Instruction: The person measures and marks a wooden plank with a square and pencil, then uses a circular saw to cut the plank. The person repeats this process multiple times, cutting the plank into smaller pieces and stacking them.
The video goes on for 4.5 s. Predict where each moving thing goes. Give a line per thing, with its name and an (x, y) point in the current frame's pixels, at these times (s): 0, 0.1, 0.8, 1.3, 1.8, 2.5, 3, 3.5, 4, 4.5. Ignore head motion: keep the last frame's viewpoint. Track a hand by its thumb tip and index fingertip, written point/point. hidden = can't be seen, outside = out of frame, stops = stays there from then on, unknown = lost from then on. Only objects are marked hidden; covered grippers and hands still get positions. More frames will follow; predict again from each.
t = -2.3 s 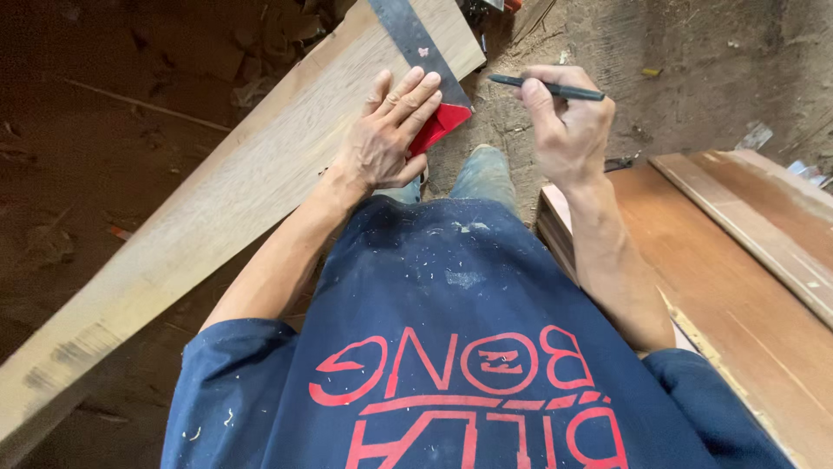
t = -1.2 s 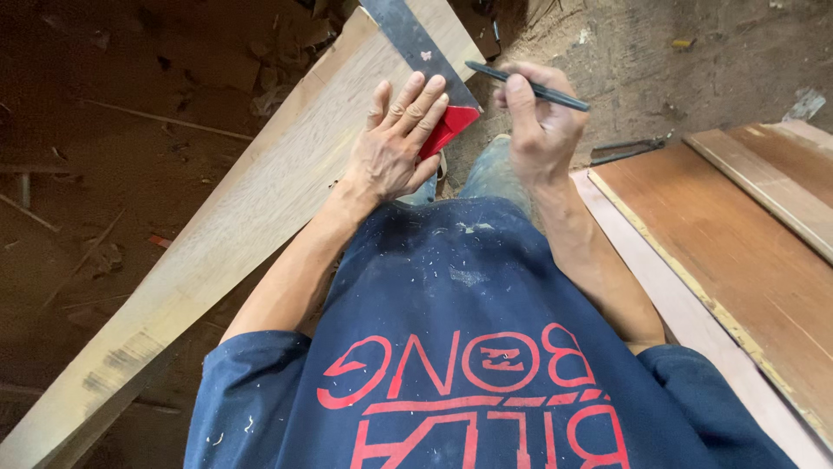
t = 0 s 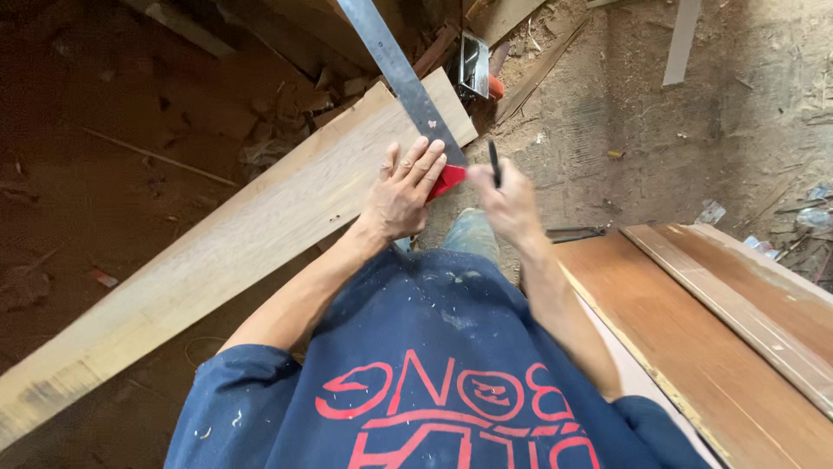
try square with red handle: (406, 89) (407, 86) (431, 102) (437, 140) (438, 140) (439, 140) (439, 141) (439, 141) (442, 138) (437, 131)
black pencil: (495, 164) (495, 160) (569, 177) (547, 182) (517, 144) (518, 147) (519, 147) (518, 146) (520, 142) (477, 111)
left hand: (417, 200)/(439, 153) (429, 188)/(445, 153) (359, 67)/(366, 74) (387, 99)/(383, 92) (387, 95)/(381, 94) (388, 95)/(380, 89) stops
right hand: (476, 171)/(486, 186) (451, 170)/(475, 178) (528, 163)/(535, 187) (528, 162)/(522, 177) (496, 130)/(490, 139) (491, 134)/(506, 155) (491, 137)/(508, 159) (491, 139)/(499, 154) (507, 127)/(491, 130) (469, 101)/(459, 110)

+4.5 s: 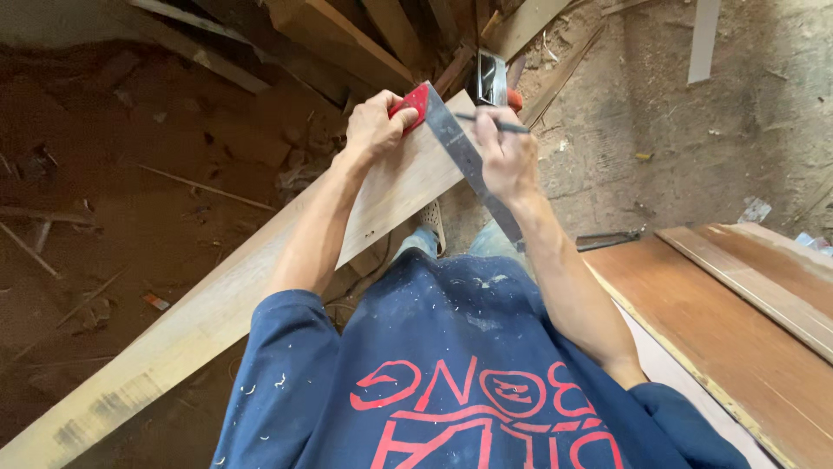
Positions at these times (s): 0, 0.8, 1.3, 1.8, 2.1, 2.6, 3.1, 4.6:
try square with red handle: (458, 146) (659, 39) (561, 41) (537, 44) (537, 44) (537, 44) (537, 44) hidden
black pencil: (495, 124) (648, 73) (548, 75) (530, 72) (530, 72) hidden hidden hidden
red and grey circular saw: (493, 82) (493, 82) (493, 82) (493, 82) (493, 82) (510, 75) (596, 64) (497, 204)
left hand: (413, 113)/(402, 107) (584, 173)/(581, 144) (569, 113)/(554, 115) (519, 116)/(510, 121) (492, 135)/(482, 141) (529, 155)/(522, 156) (585, 117)/(593, 116) (411, 173)/(364, 117)
right hand: (487, 116)/(478, 124) (609, 86)/(615, 97) (547, 91)/(554, 89) (495, 128)/(490, 124) (471, 156)/(465, 151) (517, 106)/(516, 103) (589, 61)/(587, 60) (492, 268)/(497, 248)

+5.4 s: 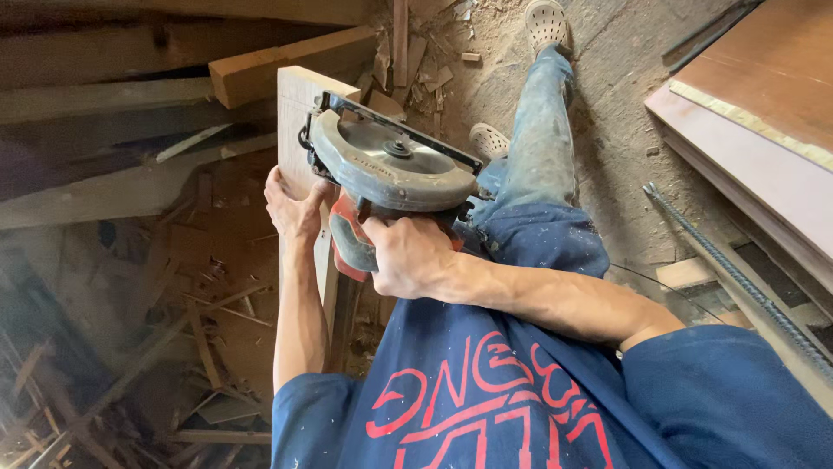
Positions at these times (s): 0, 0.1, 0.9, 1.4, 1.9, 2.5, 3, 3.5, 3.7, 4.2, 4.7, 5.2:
red and grey circular saw: (384, 176) (383, 176) (385, 178) (386, 175) (383, 173) (377, 171) (375, 170) (373, 168) (372, 167) (370, 166) (367, 166) (362, 164)
left hand: (330, 182)/(276, 166) (329, 183)/(276, 167) (332, 184)/(278, 169) (331, 183)/(280, 169) (328, 182)/(278, 169) (326, 181)/(280, 171) (323, 180)/(281, 172) (321, 178)/(283, 172) (320, 176)/(287, 172) (316, 178)/(286, 172) stops
right hand: (382, 269)/(377, 238) (383, 269)/(376, 237) (384, 269)/(378, 238) (384, 268)/(377, 237) (382, 266)/(375, 235) (376, 262)/(368, 232) (371, 258)/(365, 231) (366, 256)/(364, 229) (363, 253)/(360, 225) (359, 254)/(358, 227) (356, 252)/(355, 226) (352, 252)/(352, 224)

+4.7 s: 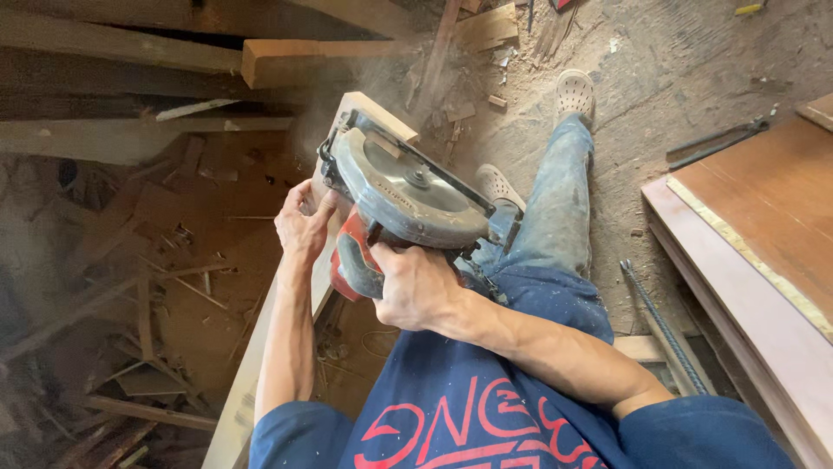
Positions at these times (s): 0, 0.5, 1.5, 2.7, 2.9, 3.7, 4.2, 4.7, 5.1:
red and grey circular saw: (398, 202) (392, 199) (381, 193) (370, 181) (366, 180) (346, 171) (314, 173) (298, 179) (297, 178)
left hand: (338, 193)/(313, 181) (336, 192)/(312, 183) (337, 194)/(316, 185) (329, 190)/(317, 183) (329, 190)/(317, 184) (321, 180)/(320, 181) (313, 169)/(322, 183) (279, 162)/(302, 170) (278, 201)/(296, 209)
right hand: (376, 292)/(380, 265) (373, 291)/(379, 263) (361, 282)/(366, 256) (352, 276)/(355, 245) (352, 280)/(357, 248) (338, 260)/(345, 237) (320, 242)/(322, 216) (317, 236)/(314, 202) (365, 198)/(355, 163)

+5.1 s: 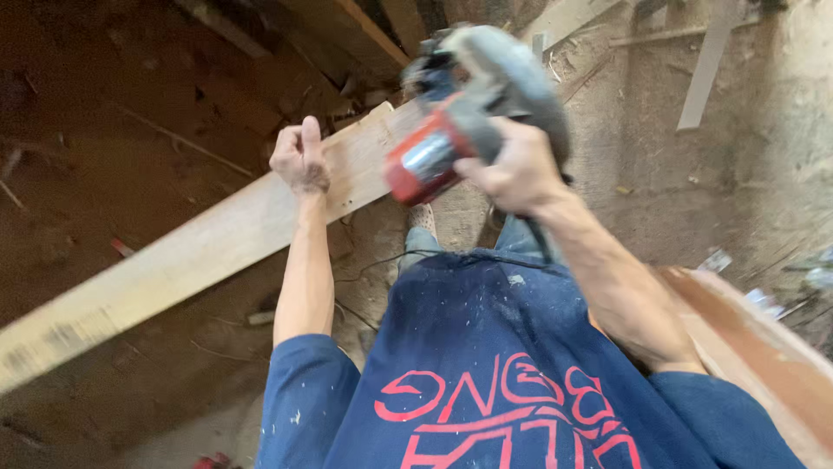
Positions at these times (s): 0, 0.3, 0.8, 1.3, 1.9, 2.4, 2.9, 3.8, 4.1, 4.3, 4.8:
red and grey circular saw: (482, 115) (605, 64) (552, 73) (493, 96) (489, 121) stops
long pale wooden plank: (124, 289) (124, 289) (124, 289) (124, 289) (124, 289) (163, 276) (205, 342) (201, 427) (169, 448) (169, 448) (29, 395)
left hand: (309, 120)/(312, 139) (379, 149)/(385, 165) (528, 143)/(529, 154) (502, 149)/(502, 153) (506, 152)/(510, 156) (418, 172)/(413, 174) (459, 259)/(444, 269) (390, 418)/(365, 445) (320, 400)/(289, 418) (240, 399)/(205, 419) (143, 407)/(82, 398)
right hand: (463, 165)/(465, 133) (577, 106)/(582, 83) (532, 109)/(533, 104) (487, 130)/(490, 130) (498, 156)/(493, 152) (431, 118)/(416, 93) (491, 254)/(468, 238) (366, 332)/(360, 322) (302, 347)/(296, 339) (212, 357)/(207, 351) (75, 375)/(71, 368)

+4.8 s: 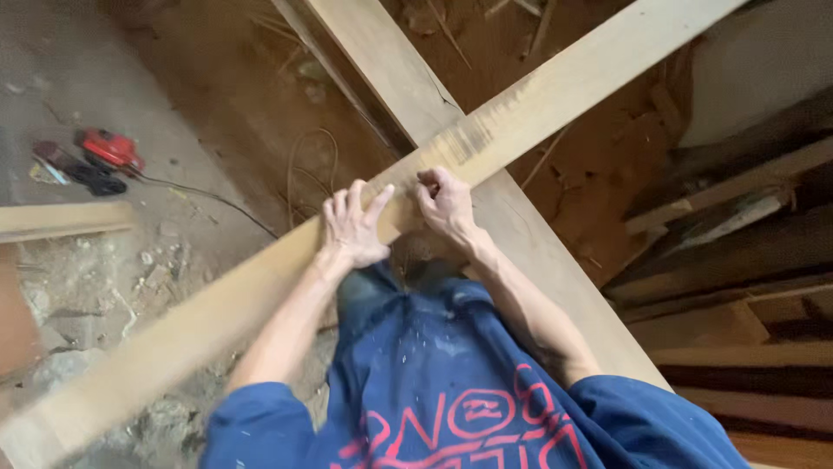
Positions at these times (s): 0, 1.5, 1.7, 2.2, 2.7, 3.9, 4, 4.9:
long pale wooden plank: (429, 169) (378, 54) (425, 67) (457, 152) (508, 211) (547, 246) (547, 246) hidden
left hand: (376, 248)/(388, 185) (330, 80)/(405, 56) (358, 60)/(430, 56) (378, 107)/(446, 106) (412, 167)/(457, 137) (459, 408)/(474, 394) (474, 423)/(490, 411) outside
right hand: (419, 180)/(423, 171) (403, 142)/(413, 72) (429, 144)/(442, 75) (429, 179)/(462, 125) (449, 190)/(479, 156) outside outside (586, 461)/(588, 454)

